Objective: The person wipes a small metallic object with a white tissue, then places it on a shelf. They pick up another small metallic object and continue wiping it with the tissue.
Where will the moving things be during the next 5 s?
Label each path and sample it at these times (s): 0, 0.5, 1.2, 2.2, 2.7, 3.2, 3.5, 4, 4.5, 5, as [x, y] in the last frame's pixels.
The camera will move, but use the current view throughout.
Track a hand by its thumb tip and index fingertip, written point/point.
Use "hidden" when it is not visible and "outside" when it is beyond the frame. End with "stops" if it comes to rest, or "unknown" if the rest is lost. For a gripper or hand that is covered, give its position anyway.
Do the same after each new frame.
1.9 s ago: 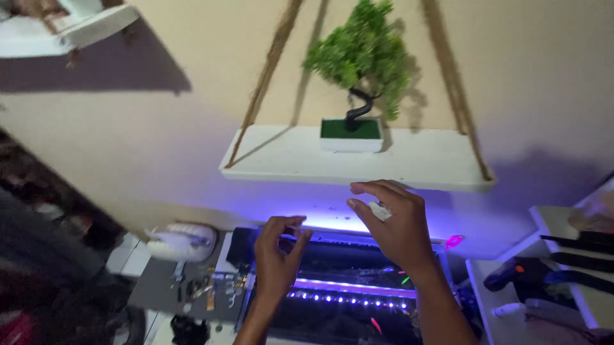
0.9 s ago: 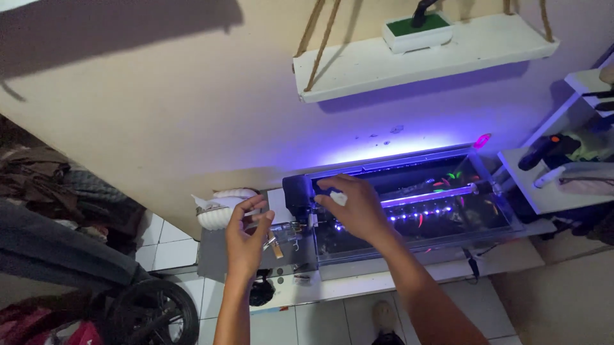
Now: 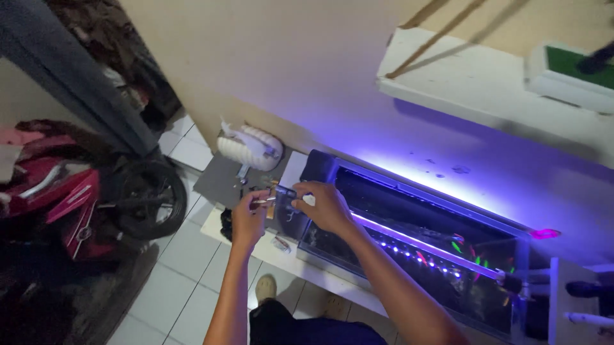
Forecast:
white tissue: [308, 199] [282, 194] [293, 190] [299, 179] [308, 173] [311, 175] [316, 167] [319, 162] [317, 142] [293, 167]
silver ring with red stone: hidden hidden hidden hidden [260, 168] [265, 162] [269, 152] [269, 139] [282, 158] [293, 160]
left hand: [264, 207]/[268, 194] [248, 209]/[249, 202] [269, 197]/[266, 195] [263, 186]/[264, 186] [261, 168]/[260, 166] [267, 165]/[262, 165] [272, 154]/[265, 153] [278, 147]/[265, 138] [278, 155]/[282, 146] [288, 163]/[293, 154]
right hand: [295, 202]/[293, 188] [279, 199]/[270, 187] [289, 189]/[283, 179] [294, 180]/[287, 172] [300, 174]/[291, 164] [301, 175]/[294, 166] [303, 167]/[297, 156] [300, 158]/[299, 147] [317, 147]/[317, 117] [296, 176]/[290, 165]

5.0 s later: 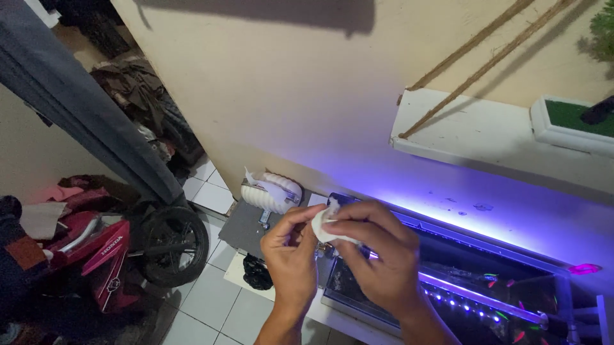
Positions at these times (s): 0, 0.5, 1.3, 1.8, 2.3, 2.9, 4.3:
white tissue: [329, 225] [374, 215] [371, 238] [380, 210] [384, 213] [361, 214] [360, 202]
silver ring with red stone: [324, 214] [336, 216] [339, 211] [349, 202] [348, 197] hidden hidden
left hand: [321, 218]/[325, 209] [331, 217]/[333, 205] [335, 213]/[334, 215] [348, 204]/[348, 201] [341, 194]/[342, 194] [341, 210]/[338, 185] [344, 206]/[344, 191]
right hand: [332, 233]/[327, 225] [366, 215]/[371, 206] [362, 239]/[355, 232] [381, 212]/[370, 202] [376, 214]/[375, 208] [360, 214]/[353, 210] [362, 201]/[351, 197]

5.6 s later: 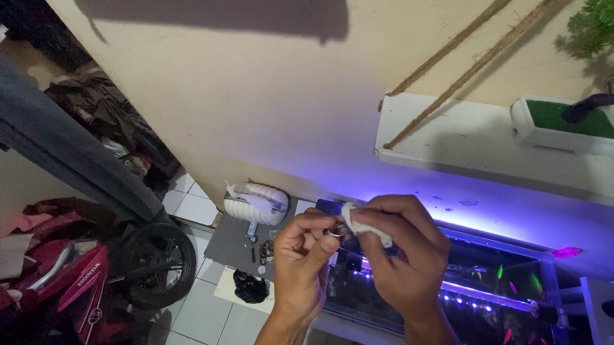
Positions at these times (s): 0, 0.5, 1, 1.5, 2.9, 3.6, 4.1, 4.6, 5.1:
white tissue: [363, 224] [353, 238] [358, 229] [358, 229] [384, 241] [429, 244] [441, 251] [406, 252] [412, 305]
silver ring with red stone: [337, 230] [336, 228] [336, 226] hidden [348, 237] [377, 237] [405, 243] [394, 262] [380, 285]
left hand: [335, 239]/[330, 224] [333, 234]/[331, 224] [330, 231]/[334, 222] [336, 224]/[343, 217] [343, 231]/[355, 223] [371, 231]/[385, 228] [403, 235]/[411, 235] [385, 231]/[384, 229] [382, 299]/[393, 277]
right hand: [363, 221]/[354, 214] [356, 234]/[347, 225] [358, 223]/[350, 215] [354, 224]/[347, 214] [374, 232]/[372, 224] [415, 236]/[419, 226] [431, 248]/[431, 231] [391, 249]/[398, 233] [397, 290]/[404, 283]

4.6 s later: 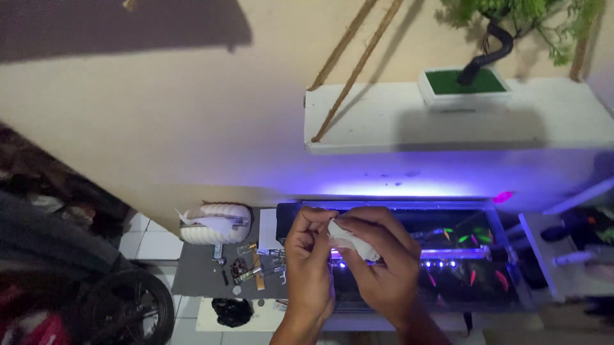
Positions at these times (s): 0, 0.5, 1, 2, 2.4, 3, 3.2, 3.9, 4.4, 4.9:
white tissue: [351, 240] [369, 287] outside outside outside outside outside outside outside outside
silver ring with red stone: [345, 252] [334, 278] outside outside outside outside outside outside outside outside
left hand: [333, 223]/[332, 221] [339, 291]/[344, 267] outside outside outside outside outside outside outside outside
right hand: [338, 240]/[340, 223] [353, 277]/[359, 269] outside outside outside outside outside outside outside outside

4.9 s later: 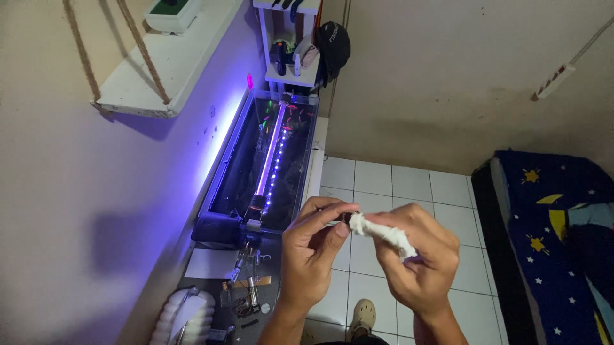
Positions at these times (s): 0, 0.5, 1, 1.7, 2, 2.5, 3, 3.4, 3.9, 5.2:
white tissue: [382, 233] [384, 232] [391, 222] [384, 228] [396, 231] [389, 239] [370, 239] [361, 248] [371, 255] [388, 230]
silver ring with red stone: [347, 219] [347, 216] [345, 215] [344, 221] [352, 227] [348, 229] [337, 225] [333, 226] [328, 227] [346, 238]
left hand: [346, 224]/[357, 207] [344, 220]/[354, 204] [342, 222]/[345, 208] [341, 228]/[339, 215] [347, 235]/[339, 224] [353, 234]/[341, 219] [335, 222]/[344, 214] [330, 225]/[336, 220] [320, 221]/[328, 222] [338, 230]/[348, 229]
right hand: [381, 229]/[368, 218] [378, 223]/[372, 211] [388, 217]/[375, 205] [368, 228]/[365, 210] [378, 225]/[380, 212] [366, 231]/[370, 222] [351, 235]/[354, 223] [342, 246]/[344, 235] [348, 247]/[349, 238] [365, 222]/[363, 212]

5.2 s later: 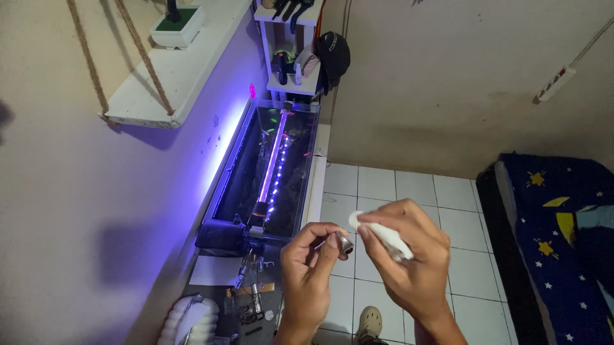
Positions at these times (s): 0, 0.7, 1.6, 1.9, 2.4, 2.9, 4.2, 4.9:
white tissue: [384, 236] [381, 246] [376, 253] [380, 250] [378, 253] [385, 253] [389, 235] [385, 245]
silver ring with red stone: [343, 243] hidden [344, 228] [342, 230] hidden hidden [343, 230] [356, 238]
left hand: [336, 236]/[346, 235] [352, 241]/[355, 250] [340, 241]/[345, 214] [337, 239]/[341, 219] [346, 247]/[354, 230] [353, 247]/[359, 229] [342, 240]/[347, 235] [362, 245]/[352, 221]
right hand: [361, 228]/[358, 218] [354, 237]/[353, 218] [350, 248]/[352, 234] [360, 245]/[360, 231] [355, 247]/[357, 234] [356, 244]/[361, 228] [371, 234]/[377, 222] [372, 245]/[370, 231]

